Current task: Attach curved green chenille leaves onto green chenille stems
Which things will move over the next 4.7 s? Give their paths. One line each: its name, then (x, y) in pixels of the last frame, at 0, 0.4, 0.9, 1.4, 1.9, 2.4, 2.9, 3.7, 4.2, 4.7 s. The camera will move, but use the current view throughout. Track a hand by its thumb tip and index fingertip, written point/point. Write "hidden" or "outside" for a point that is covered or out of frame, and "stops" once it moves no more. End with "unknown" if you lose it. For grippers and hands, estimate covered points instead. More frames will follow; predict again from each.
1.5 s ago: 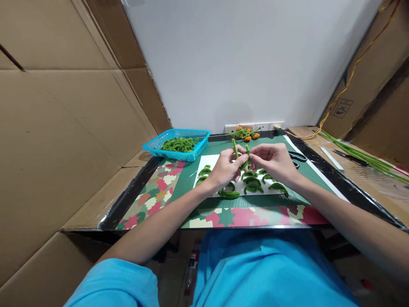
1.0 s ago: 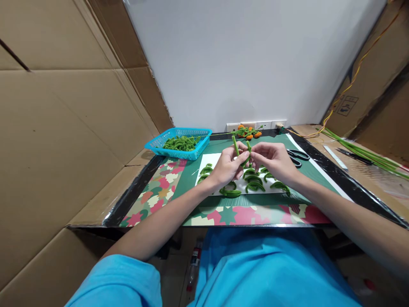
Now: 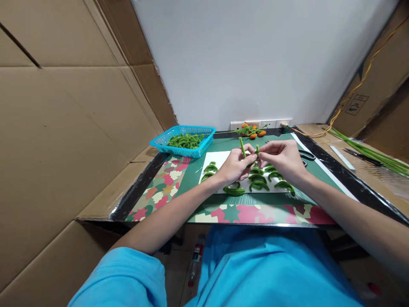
green chenille leaf and stem piece: (249, 153) (248, 154) (247, 151) (247, 149) (248, 149) (247, 148) (249, 145) (251, 149) stops
left hand: (264, 155)/(254, 158) (263, 156)/(252, 158) (261, 152)/(253, 154) (262, 152)/(249, 155) (262, 154)/(250, 156) (259, 154)/(251, 158) (258, 154)/(252, 162) (255, 149)/(253, 158) stops
right hand: (256, 157)/(257, 156) (253, 156)/(258, 156) (254, 154)/(255, 153) (256, 151)/(256, 149) (256, 147)/(256, 152) (255, 148)/(253, 151) (259, 147)/(251, 143) (259, 149)/(253, 148) (257, 152)/(254, 152) (256, 156)/(252, 155)

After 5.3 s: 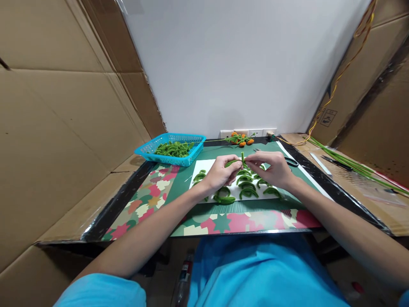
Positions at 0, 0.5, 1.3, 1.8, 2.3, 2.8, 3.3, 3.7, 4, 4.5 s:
right hand: (249, 163)/(245, 164) (249, 168)/(242, 170) (247, 166)/(244, 173) (246, 167)/(245, 170) (244, 172)/(244, 172) (250, 163)/(242, 162) (249, 164)/(240, 159) (254, 165)/(245, 165) (254, 167)/(246, 169) (251, 165)/(241, 162)

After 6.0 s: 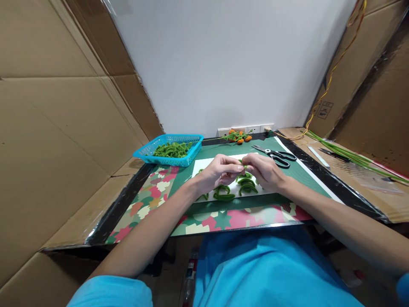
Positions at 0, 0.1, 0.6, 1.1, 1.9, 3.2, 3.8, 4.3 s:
left hand: (247, 170)/(241, 176) (248, 169)/(243, 175) (247, 168)/(238, 175) (247, 168)/(240, 174) (246, 164)/(240, 171) (241, 166)/(242, 171) (246, 161)/(243, 169) (245, 164)/(245, 171)
right hand: (247, 168)/(244, 170) (247, 167)/(245, 170) (246, 167)/(246, 171) (246, 165)/(252, 173) (245, 161)/(248, 169) (242, 159)/(250, 167) (246, 163)/(243, 162) (245, 163)/(247, 169)

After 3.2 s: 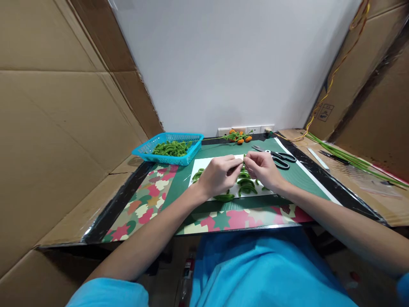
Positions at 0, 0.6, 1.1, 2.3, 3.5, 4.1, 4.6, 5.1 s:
left hand: (241, 167)/(242, 172) (246, 162)/(243, 169) (245, 164)/(245, 172) (250, 162)/(243, 167) (243, 168)/(243, 174) (249, 164)/(246, 173) stops
right hand: (243, 159)/(251, 167) (246, 163)/(243, 162) (245, 164)/(247, 169) stops

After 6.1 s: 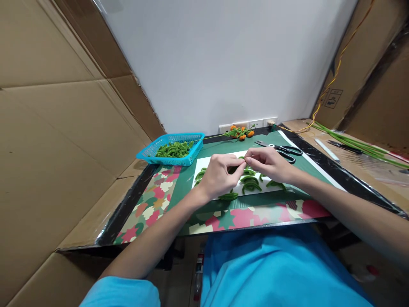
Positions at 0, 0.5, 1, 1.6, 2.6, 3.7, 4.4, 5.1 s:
green chenille leaf and stem piece: (242, 159) (244, 160) (246, 160) (240, 162) (234, 163) (242, 161) (246, 158) (245, 159)
left hand: (247, 165)/(244, 175) (249, 157)/(244, 169) (242, 165)/(243, 171) (244, 163)/(244, 168) (243, 162)/(245, 161) (250, 165)/(247, 175) (249, 161)/(244, 168) (250, 166)/(242, 174)
right hand: (244, 160)/(250, 169) (247, 158)/(249, 162) (243, 157)/(249, 165) (243, 161)/(247, 167) (244, 156)/(249, 165) (244, 159)/(249, 167) (250, 149)/(259, 164) (241, 150)/(249, 163)

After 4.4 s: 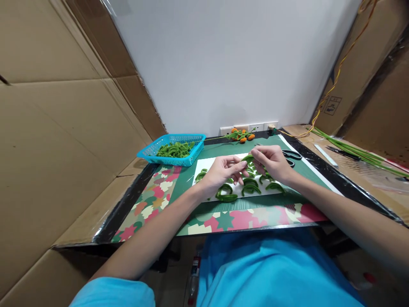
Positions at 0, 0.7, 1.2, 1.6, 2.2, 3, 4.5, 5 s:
green chenille leaf and stem piece: (247, 159) (246, 161) (239, 157) (243, 155) (241, 152) (240, 153) (238, 152) (240, 155)
left hand: (250, 163)/(245, 169) (251, 168)/(242, 176) (247, 158)/(240, 172) (251, 159)/(240, 170) (248, 157)/(237, 167) (248, 160)/(237, 169) (245, 158)/(237, 156) (246, 161)/(238, 160)
right hand: (252, 151)/(259, 166) (243, 152)/(250, 164) (237, 149)/(235, 155) (245, 149)/(238, 149) (245, 152)/(239, 147) (242, 156)/(236, 153) (240, 158)/(236, 150) (240, 162)/(239, 155)

